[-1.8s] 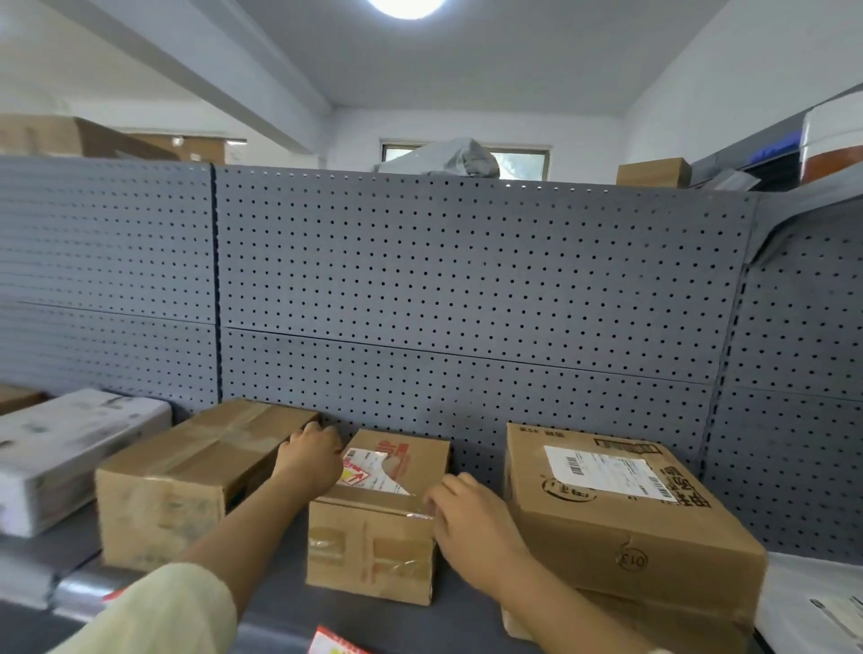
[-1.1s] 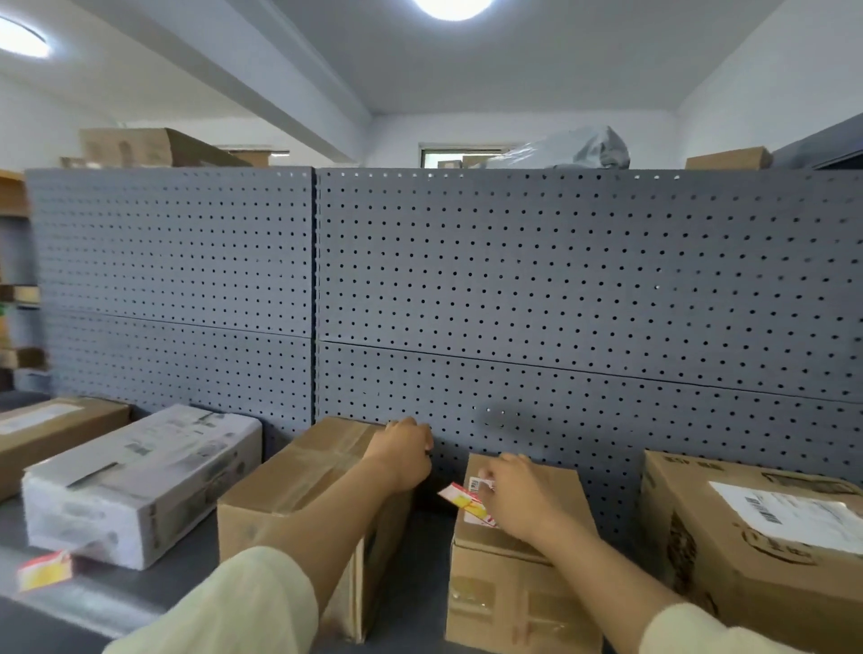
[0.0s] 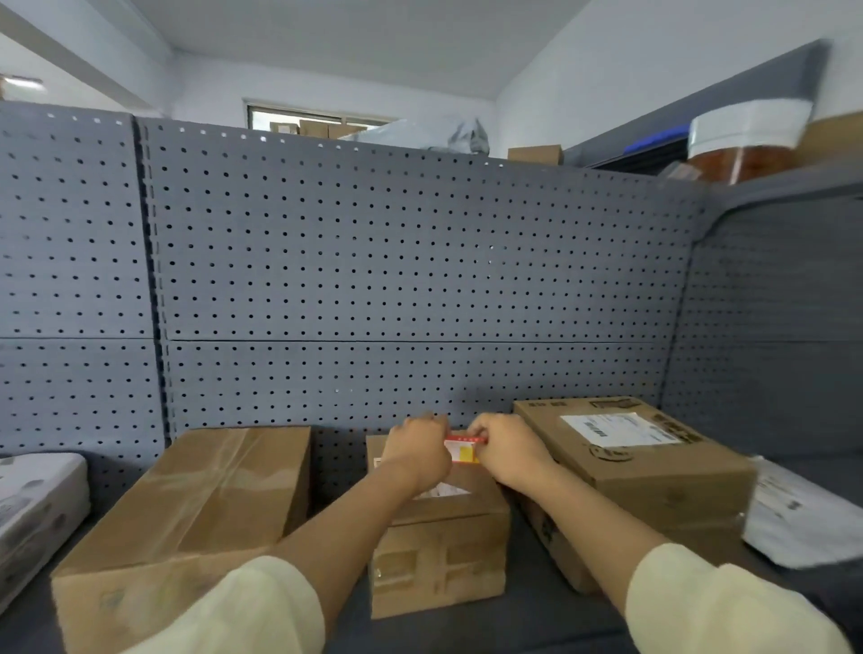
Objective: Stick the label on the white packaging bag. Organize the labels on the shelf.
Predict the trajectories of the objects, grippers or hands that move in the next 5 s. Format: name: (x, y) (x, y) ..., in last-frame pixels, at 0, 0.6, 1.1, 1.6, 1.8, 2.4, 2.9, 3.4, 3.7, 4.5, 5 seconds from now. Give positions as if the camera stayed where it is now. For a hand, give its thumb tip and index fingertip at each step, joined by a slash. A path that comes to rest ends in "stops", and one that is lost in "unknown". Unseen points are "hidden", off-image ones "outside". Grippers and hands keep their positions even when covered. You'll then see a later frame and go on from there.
red and yellow label card: (462, 449) (855, 489) outside outside outside outside outside outside outside stops
left hand: (439, 441)/(443, 434) (809, 467)/(805, 460) outside outside outside outside outside outside outside (688, 638)/(670, 597) outside/(677, 601)
right hand: (479, 444)/(465, 442) outside outside outside outside outside outside outside outside outside/(728, 646) outside/(737, 647)

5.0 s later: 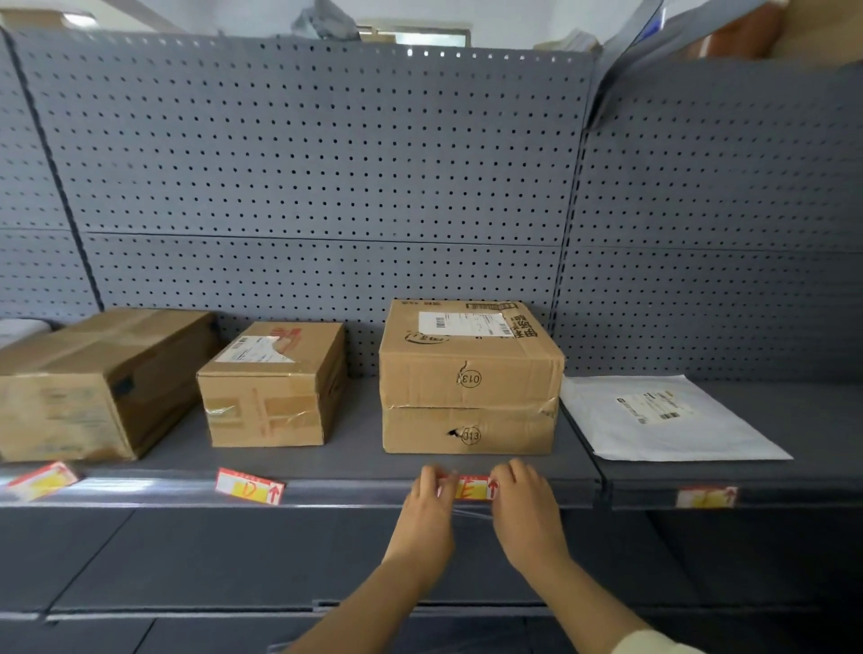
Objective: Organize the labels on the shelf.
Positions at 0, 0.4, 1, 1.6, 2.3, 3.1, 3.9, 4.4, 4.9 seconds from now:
red and yellow label marked D: (249, 487) (249, 487) (249, 487) (261, 488) (259, 496) (238, 494) (209, 495) stops
left hand: (439, 518)/(456, 463) (446, 518)/(462, 469) (429, 530)/(442, 475) (201, 511)/(220, 450) (191, 517)/(233, 472) (179, 523)/(214, 471) outside/(30, 475) outside/(35, 466) outside/(42, 470)
right hand: (500, 518)/(493, 502) (497, 512)/(484, 493) (492, 514)/(484, 497) (286, 500)/(269, 477) (259, 502)/(251, 481) (246, 527)/(241, 501) (49, 503)/(48, 474) (55, 536)/(50, 501) (60, 539)/(50, 506)

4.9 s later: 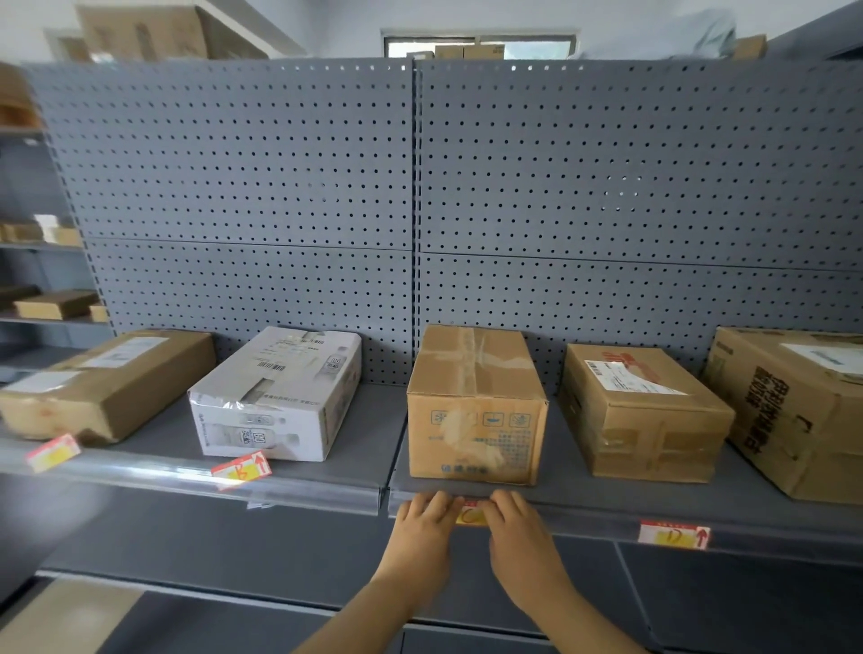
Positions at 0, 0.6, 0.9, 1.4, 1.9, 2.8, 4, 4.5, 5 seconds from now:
red and yellow label marked B: (241, 471) (241, 471) (241, 471) (235, 475) (227, 476) (234, 488) (227, 488) stops
left hand: (441, 539)/(460, 489) (346, 580)/(376, 523) (241, 530)/(255, 472) (194, 507)/(224, 452) (185, 504)/(224, 455) (190, 503)/(230, 464) outside/(34, 441) outside/(30, 443) outside/(41, 445)
right hand: (498, 562)/(479, 527) (438, 561)/(429, 552) (312, 561)/(289, 527) (262, 494)/(242, 463) (229, 462)/(234, 463) (265, 506)/(249, 474) (60, 437)/(63, 426) (60, 451)/(56, 453) (60, 463)/(62, 452)

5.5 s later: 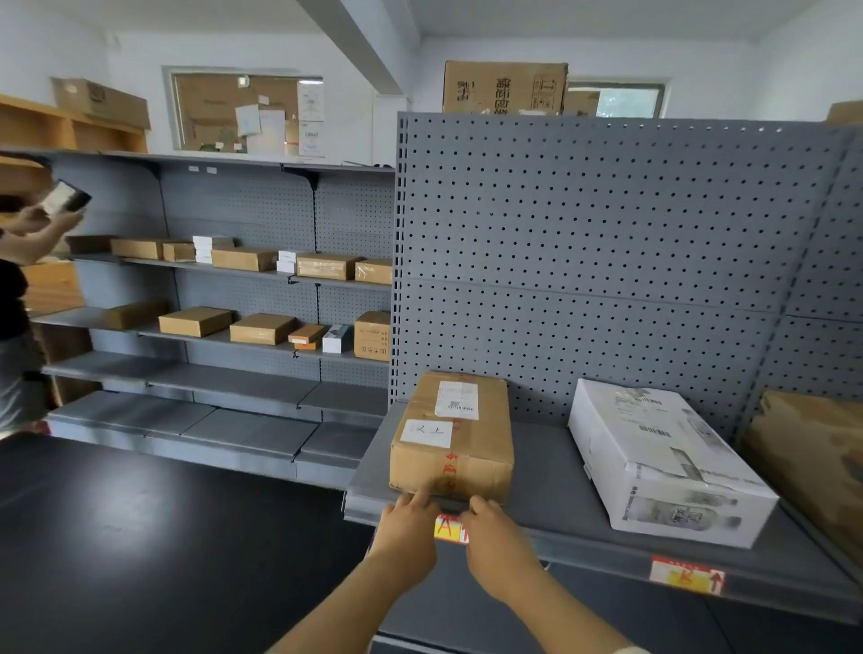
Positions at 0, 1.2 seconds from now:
right hand: (478, 531)/(464, 517) (512, 559)/(485, 521)

